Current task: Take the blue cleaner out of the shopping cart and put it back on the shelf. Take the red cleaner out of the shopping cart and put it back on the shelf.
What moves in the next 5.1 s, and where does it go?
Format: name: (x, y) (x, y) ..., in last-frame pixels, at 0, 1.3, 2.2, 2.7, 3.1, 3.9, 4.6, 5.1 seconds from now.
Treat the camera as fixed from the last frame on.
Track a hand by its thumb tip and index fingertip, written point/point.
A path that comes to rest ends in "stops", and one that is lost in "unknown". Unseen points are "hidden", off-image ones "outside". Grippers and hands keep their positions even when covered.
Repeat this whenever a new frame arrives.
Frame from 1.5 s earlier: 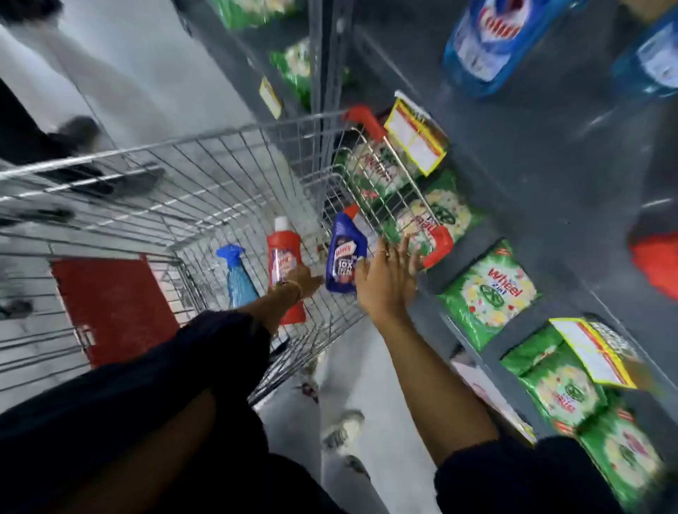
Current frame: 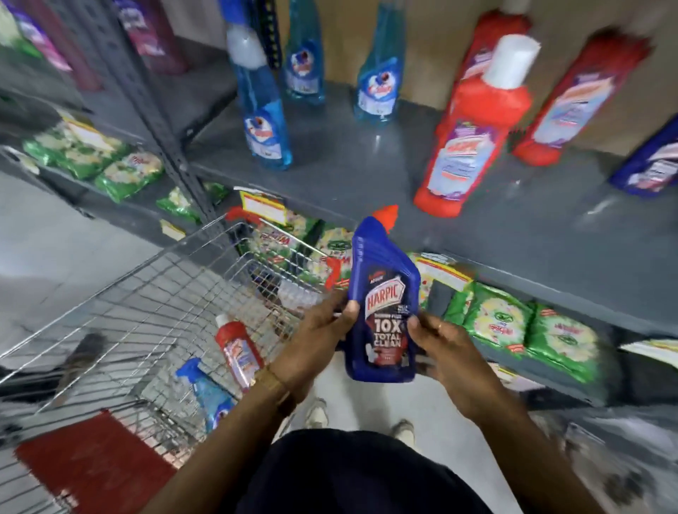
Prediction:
dark blue Harpic cleaner bottle: (382, 305) outside hidden hidden hidden outside stops
red Harpic bathroom cleaner bottle: (240, 354) (240, 354) (240, 354) (241, 353) (239, 343) (404, 279) (597, 219) (602, 183)
left hand: (355, 303)/(371, 300) outside/(677, 224) (254, 328)/(249, 331) (248, 358)/(239, 366) (242, 353)/(234, 351) (381, 282)/(390, 277) (563, 228)/(577, 218) (578, 193)/(588, 174)
right hand: (409, 319)/(395, 316) outside (274, 311)/(279, 310) (259, 330)/(258, 309) (263, 330)/(255, 308) (430, 289)/(410, 283) (608, 251)/(596, 233) (612, 209)/(610, 189)

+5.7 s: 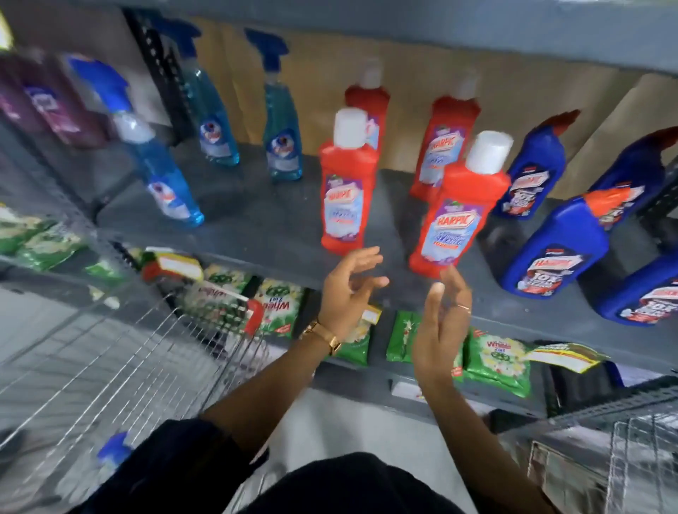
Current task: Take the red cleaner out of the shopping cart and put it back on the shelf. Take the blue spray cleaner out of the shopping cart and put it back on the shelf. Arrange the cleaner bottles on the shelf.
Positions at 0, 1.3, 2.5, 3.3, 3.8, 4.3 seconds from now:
blue Colin spray bottle: (106, 466) (138, 477) (270, 260) (253, 171) stops
left hand: (381, 279)/(377, 253) (154, 492)/(137, 506) (247, 279)/(261, 273) (233, 199)/(239, 186) (236, 194)/(241, 184) (239, 196)/(242, 183)
right hand: (439, 287)/(445, 269) (153, 410)/(167, 409) (300, 290)/(289, 282) (274, 212)/(274, 201) (286, 217)/(297, 205) (377, 277)/(375, 273)

